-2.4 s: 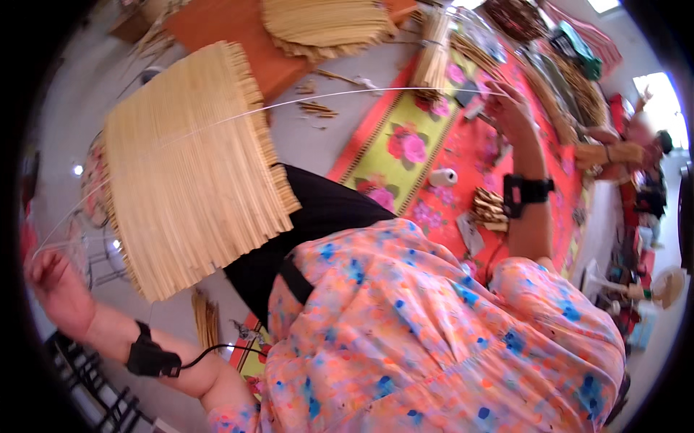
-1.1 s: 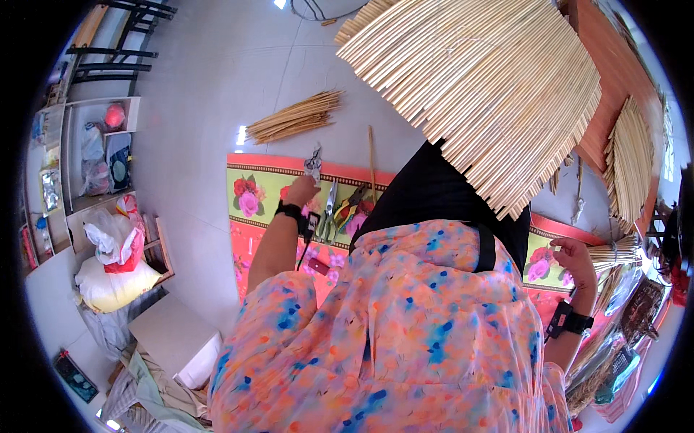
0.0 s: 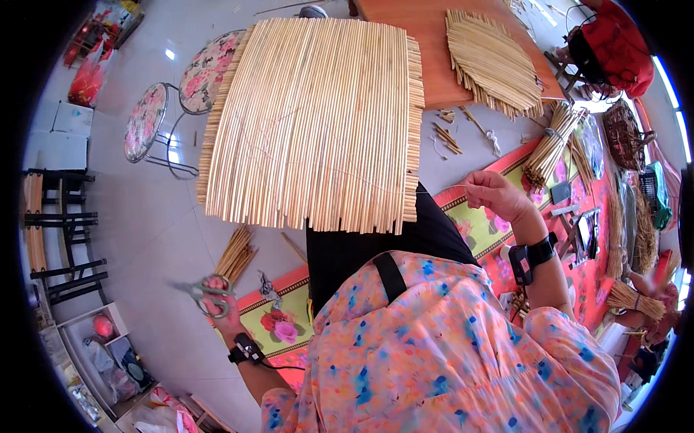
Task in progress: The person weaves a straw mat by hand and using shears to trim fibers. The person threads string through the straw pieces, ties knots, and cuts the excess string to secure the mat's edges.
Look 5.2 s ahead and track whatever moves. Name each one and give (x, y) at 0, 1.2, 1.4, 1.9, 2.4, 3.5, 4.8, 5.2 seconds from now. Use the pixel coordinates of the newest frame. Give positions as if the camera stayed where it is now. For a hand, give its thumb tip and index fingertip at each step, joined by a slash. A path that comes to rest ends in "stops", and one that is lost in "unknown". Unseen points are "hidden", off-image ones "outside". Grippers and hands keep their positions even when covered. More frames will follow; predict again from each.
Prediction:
green-handled scissors: (205, 294) (442, 219) (443, 219) (446, 221) (447, 220) (443, 221) (449, 216) (189, 192)
thin white string: (352, 179) (478, 184) (475, 184) (496, 183) (491, 177) (482, 165) (476, 170) (342, 161)
left hand: (211, 299)/(211, 283) (412, 239)/(413, 220) (418, 243)/(417, 225) (424, 251)/(424, 237) (430, 250)/(430, 238) (436, 252)/(435, 243) (445, 254)/(451, 242) (219, 184)/(216, 166)
right hand: (468, 186)/(465, 194) (486, 178)/(478, 189) (494, 179)/(484, 179) (502, 191)/(489, 185) (497, 185)/(487, 182) (485, 175)/(478, 162) (478, 180)/(477, 179) (486, 169)/(479, 174)

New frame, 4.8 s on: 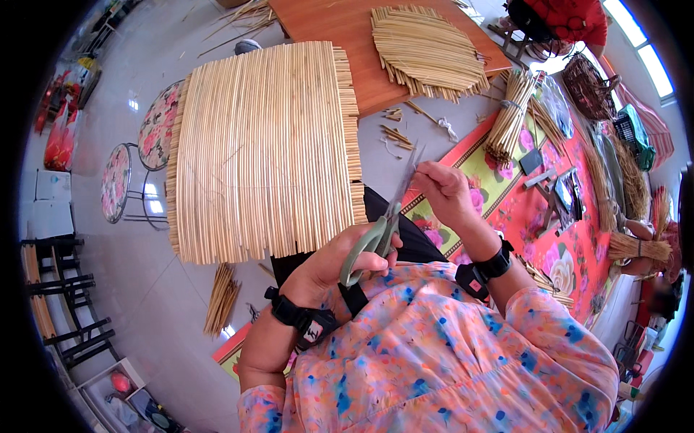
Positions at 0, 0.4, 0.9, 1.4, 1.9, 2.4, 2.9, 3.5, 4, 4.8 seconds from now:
green-handled scissors: (386, 223) (115, 267) (264, 336) (277, 334) stops
thin white string: (412, 168) (285, 189) (244, 172) (293, 154) (375, 182) (379, 174) (202, 191) (211, 176) (199, 192) (205, 191)
left hand: (388, 262)/(398, 247) (170, 238)/(167, 222) (277, 332)/(275, 338) (235, 321)/(232, 324) (353, 192)/(354, 174) (380, 172)/(379, 169) (74, 236)/(77, 225) (189, 193)/(192, 194) (175, 211)/(177, 212) (180, 226)/(181, 223)
right hand: (417, 177)/(416, 177) (428, 163)/(423, 169) (439, 147)/(434, 147) (422, 148)/(415, 151) (403, 167)/(394, 174) (393, 174)/(384, 181) (477, 150)/(498, 134) (381, 148)/(382, 128) (371, 143)/(361, 151) (379, 161)/(371, 165)

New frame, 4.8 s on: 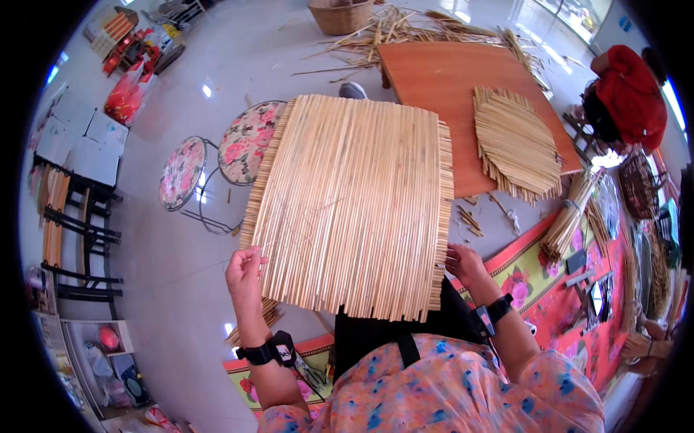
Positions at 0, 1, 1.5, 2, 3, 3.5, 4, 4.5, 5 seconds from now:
thin white string: (291, 229) (275, 258) (267, 261) (375, 312) (312, 246) (328, 243) (362, 266) (385, 274) (395, 277)
left hand: (255, 254)/(256, 252) (234, 253)/(234, 251) (227, 250)/(228, 247) (398, 390)/(397, 386) (273, 245)/(270, 244) (289, 257)/(285, 257) (335, 279)/(329, 278) (382, 309)/(378, 308) (299, 263)/(291, 251)
right hand: (454, 244)/(446, 245) (449, 250)/(441, 247) (451, 254)/(442, 250) (448, 254)/(442, 250) (446, 256)/(440, 254) (457, 249)/(450, 249) (489, 228)/(483, 234) (496, 219)/(491, 224) (489, 205)/(494, 189)

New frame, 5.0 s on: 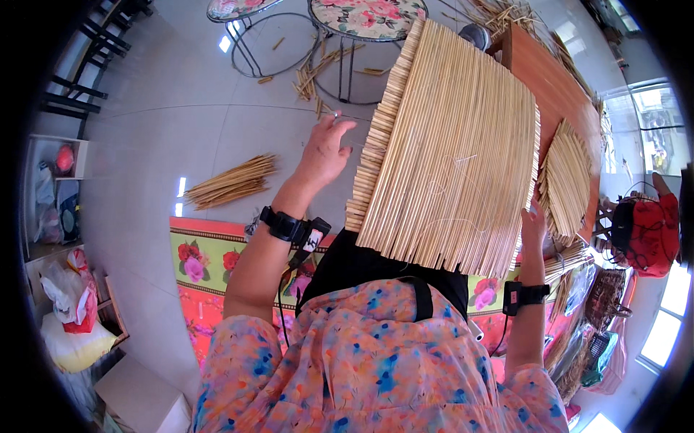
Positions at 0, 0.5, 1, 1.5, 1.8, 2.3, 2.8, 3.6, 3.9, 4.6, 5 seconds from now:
green-handled scissors: (264, 266) (264, 266) (264, 266) (264, 266) (264, 266) (264, 266) (264, 266) (254, 257) (260, 266) (306, 222) (330, 186)
thin white string: (439, 216) (434, 193) (431, 181) (393, 146) (423, 178) (425, 181) (420, 184) (424, 190) (427, 194) (432, 189) (433, 185)
left hand: (345, 142)/(348, 125) (356, 141)/(353, 137) (370, 141)/(367, 136) (291, 256)/(281, 255) (293, 273)/(291, 277) (287, 271)/(285, 273) (291, 279)/(289, 279) (265, 272)/(255, 270) (268, 274)/(254, 272) (318, 243)/(308, 225) (309, 218)/(304, 197)
right hand: (522, 211)/(532, 202) (479, 175)/(482, 160) (388, 154)/(388, 146) (389, 147)/(391, 141) (390, 141)/(391, 140) (390, 142)/(394, 142) (390, 137)/(394, 139) (396, 134)/(396, 136) (387, 139)/(390, 142) (383, 136)/(386, 136) (379, 138)/(382, 135)

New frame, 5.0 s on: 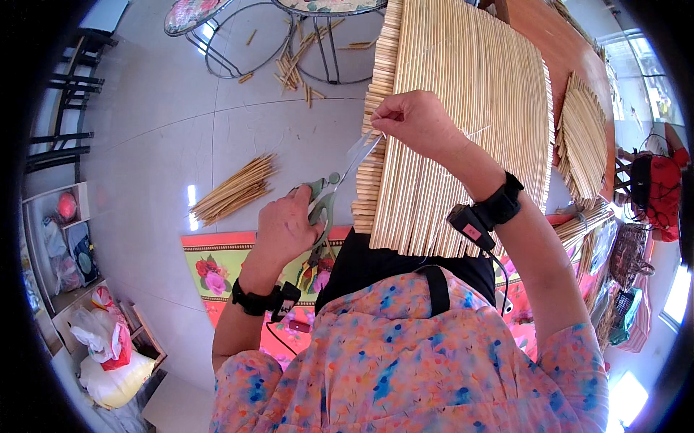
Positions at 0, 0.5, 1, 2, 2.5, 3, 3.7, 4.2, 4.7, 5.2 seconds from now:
green-handled scissors: (330, 191) (330, 170) (334, 159) (337, 152) (338, 152) (338, 157) (326, 164) (329, 160) (270, 186) (293, 253)
thin white string: (445, 168) (465, 135) (467, 135) (469, 137) (468, 136) (469, 137) (469, 137) (467, 136) (447, 166) (466, 143)
left hand: (316, 222)/(306, 202) (300, 204)/(298, 180) (299, 190)/(302, 167) (300, 171)/(309, 155) (304, 170)/(309, 158) (301, 180)/(306, 165) (292, 178)/(294, 170) (296, 174)/(299, 165) (278, 214)/(266, 201) (299, 269)/(288, 267)
right hand: (375, 123)/(379, 119) (378, 124)/(379, 120) (377, 126)/(378, 123) (377, 130)/(379, 126) (382, 132)/(383, 128) (389, 130)/(390, 127) (387, 127)/(389, 126) (385, 121)/(385, 121) (419, 111)/(416, 117) (451, 146)/(449, 161)

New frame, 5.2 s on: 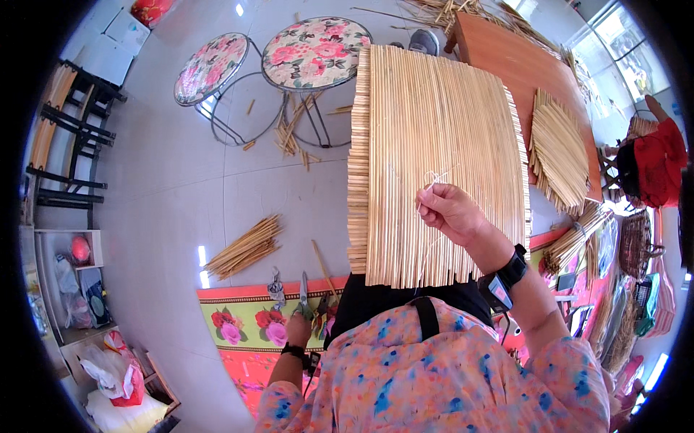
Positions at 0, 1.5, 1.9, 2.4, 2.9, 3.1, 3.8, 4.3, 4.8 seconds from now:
green-handled scissors: (304, 304) (320, 311) (320, 311) (320, 311) hidden hidden hidden hidden hidden
thin white string: (432, 184) (456, 220) (441, 229) (464, 220) (458, 210) stops
left hand: (310, 318)/(300, 318) (314, 200)/(301, 175) (408, 243)/(408, 242) (278, 190)/(249, 170) (359, 191)/(361, 186) (359, 191)/(361, 184) (354, 206)/(359, 194) (360, 202)/(357, 193) (355, 199)/(352, 194)
right hand: (420, 190)/(421, 203) (452, 239)/(443, 246) (431, 263)/(421, 263) (498, 207)/(493, 200) (528, 205)/(533, 199) (525, 206)/(527, 202) (521, 206)/(522, 202) stops

